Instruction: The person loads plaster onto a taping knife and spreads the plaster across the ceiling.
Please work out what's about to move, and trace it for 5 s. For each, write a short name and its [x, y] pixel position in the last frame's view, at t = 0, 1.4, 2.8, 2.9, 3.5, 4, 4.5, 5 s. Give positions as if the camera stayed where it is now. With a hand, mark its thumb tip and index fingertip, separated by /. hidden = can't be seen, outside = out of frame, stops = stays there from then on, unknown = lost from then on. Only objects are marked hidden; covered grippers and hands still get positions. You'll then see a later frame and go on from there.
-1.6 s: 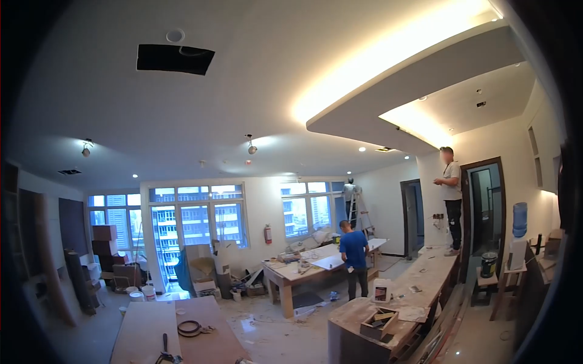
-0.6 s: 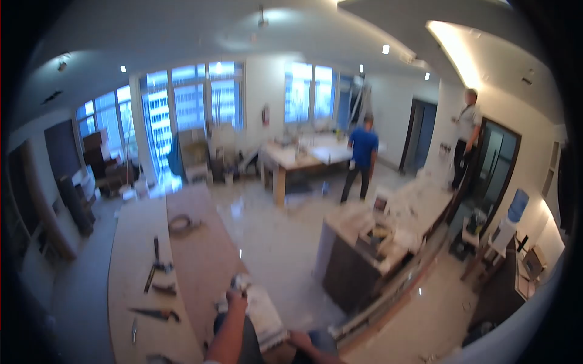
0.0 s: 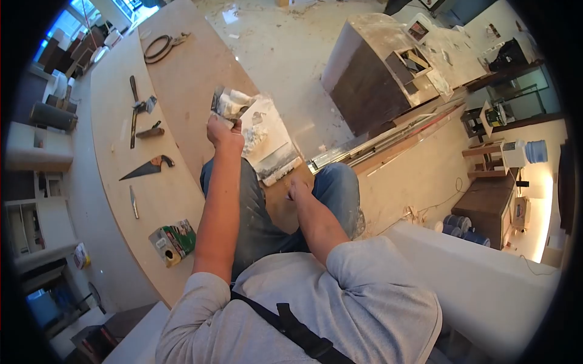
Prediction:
small metal putty knife heaped with plaster: [232, 104] [257, 79] [237, 79] [240, 78] [260, 68] [265, 62] [268, 58] [270, 57]
left hand: [212, 115]/[220, 108] [230, 83]/[233, 79] [212, 86]/[217, 83] [215, 84]/[218, 83] [237, 72]/[241, 72] [245, 64]/[252, 64] [248, 61]/[256, 61] [250, 60]/[258, 60]
right hand: [294, 180]/[296, 187] [373, 86]/[369, 78] [326, 164]/[328, 158] [328, 162]/[333, 159] [343, 161]/[341, 163] [359, 163]/[355, 163] [363, 163]/[359, 163] [358, 163]/[356, 161]

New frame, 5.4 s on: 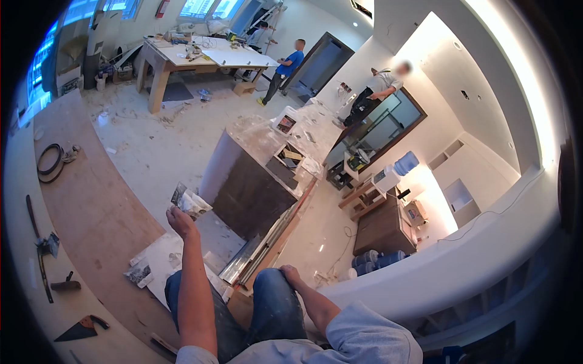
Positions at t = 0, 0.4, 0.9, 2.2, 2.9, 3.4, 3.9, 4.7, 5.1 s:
small metal putty knife heaped with plaster: [189, 202] [188, 203] [184, 205] [215, 264] [240, 257] [236, 246] [233, 248] [225, 244] [185, 255]
left hand: [171, 207]/[176, 205] [170, 208]/[176, 208] [165, 209]/[170, 208] [198, 282]/[183, 271] [224, 269]/[210, 257] [219, 259]/[214, 247] [215, 262]/[210, 251] [210, 259]/[205, 247] [170, 277]/[173, 261]
right hand: [282, 271]/[278, 270] [278, 269]/[277, 270] [279, 268]/[279, 269] [256, 282]/[254, 281] [258, 286]/[255, 285] [266, 283]/[262, 282] [265, 283]/[260, 282] [262, 283]/[259, 280] [229, 298]/[230, 294]

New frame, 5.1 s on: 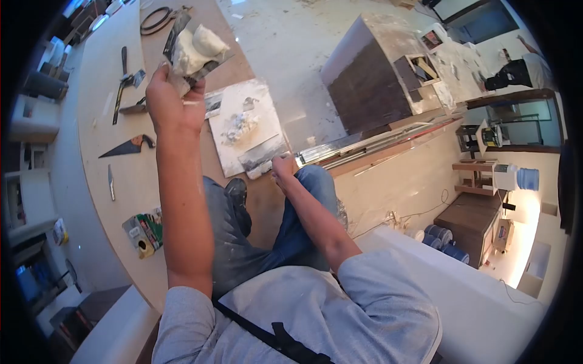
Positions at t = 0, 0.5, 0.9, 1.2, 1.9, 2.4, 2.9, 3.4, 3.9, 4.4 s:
wide taping knife with wooden handle: [264, 158] [264, 156] [260, 125] [243, 148] [244, 143] [251, 143] [255, 114] [283, 67] [302, 60] [289, 22]
small metal putty knife heaped with plaster: [195, 50] [193, 59] [183, 63] [190, 64] [187, 66] [188, 65] [176, 61] [224, 62] [233, 47] [246, 48]
left hand: [166, 65]/[179, 52] [158, 73]/[170, 60] [150, 80]/[162, 65] [154, 77]/[166, 65] [152, 77]/[164, 66] [152, 74]/[163, 66] [147, 73]/[156, 65] [196, 67]/[205, 62] [204, 55]/[213, 48] [240, 69]/[224, 56]
right hand: [276, 160]/[281, 157] [263, 156]/[268, 163] [261, 141]/[264, 133] [243, 154]/[237, 149] [241, 149]/[238, 145] [247, 147]/[243, 144] [259, 125]/[256, 118] [273, 82]/[278, 63] [303, 76]/[310, 65] [315, 51]/[297, 20]

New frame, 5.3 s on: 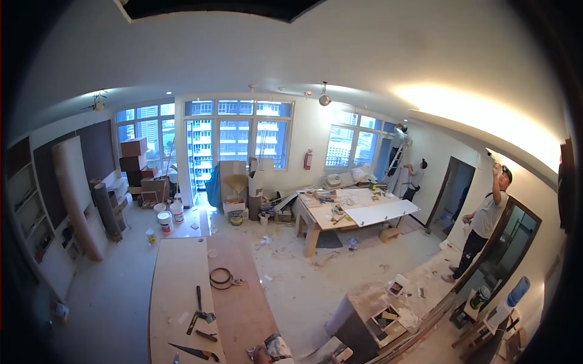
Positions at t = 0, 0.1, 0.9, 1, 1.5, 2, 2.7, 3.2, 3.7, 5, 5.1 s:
wide taping knife with wooden handle: [328, 353] [327, 353] [346, 358] [352, 356] [364, 363] outside [309, 276] [333, 5] outside outside outside
small metal putty knife heaped with plaster: [276, 347] [273, 347] [286, 348] [288, 349] [302, 356] [294, 360] outside outside outside outside outside
left hand: [268, 351]/[271, 350] [266, 350]/[269, 348] [267, 348]/[271, 346] [269, 347]/[273, 345] [283, 345]/[291, 344] [278, 348]/[287, 346] [203, 361]/[210, 359] outside outside outside outside
right hand: [330, 360]/[327, 359] [332, 359]/[329, 359] [356, 357]/[350, 353] [359, 358]/[355, 351] outside outside [347, 270]/[329, 250] [372, 11]/[350, 14] outside outside outside

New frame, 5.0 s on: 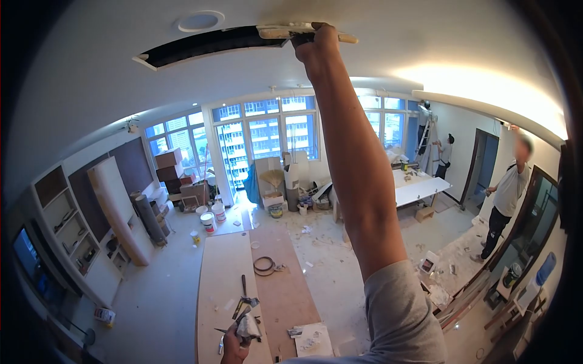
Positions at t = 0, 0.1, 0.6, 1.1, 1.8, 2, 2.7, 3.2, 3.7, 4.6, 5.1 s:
wide taping knife with wooden handle: [303, 33] [307, 29] [327, 31] [354, 36] [307, 24] [322, 42] [325, 15] hidden [387, 229] [334, 306] [323, 311]
small metal putty knife heaped with plaster: [247, 326] [249, 325] [272, 325] [270, 325] [257, 323] [259, 324] [266, 329] [288, 324] [289, 300] [300, 297] [298, 307]
left hand: [235, 323]/[241, 320] [237, 323]/[243, 320] [258, 323]/[263, 321] [258, 322]/[264, 321] [244, 323]/[249, 320] [245, 322]/[251, 320] [253, 326]/[258, 325] [274, 321]/[280, 319] [272, 299]/[279, 295] [286, 296]/[292, 294] [285, 296]/[291, 295]

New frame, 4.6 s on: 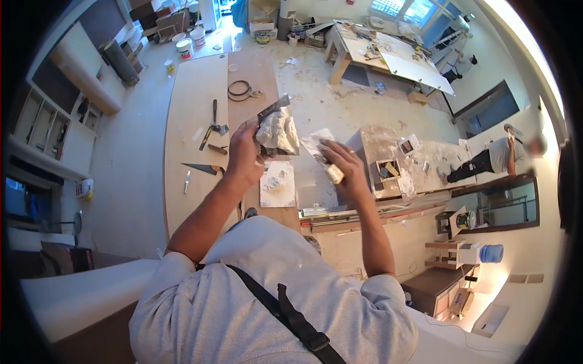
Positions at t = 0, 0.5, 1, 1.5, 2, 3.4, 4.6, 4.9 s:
wide taping knife with wooden handle: [322, 153] [310, 158] [344, 33] hidden hidden hidden hidden hidden
small metal putty knife heaped with plaster: [277, 128] [271, 143] [230, 141] [194, 148] [182, 157] [243, 162] [217, 160] [234, 163]
left hand: [257, 122]/[267, 121] [256, 123]/[264, 123] [212, 133]/[223, 131] [178, 145]/[188, 140] [166, 155]/[175, 150] [226, 151]/[237, 151] [201, 155]/[209, 151] [217, 156]/[226, 155]
right hand: [329, 168]/[327, 146] [330, 178]/[301, 169] [373, 42]/[366, 32] unknown

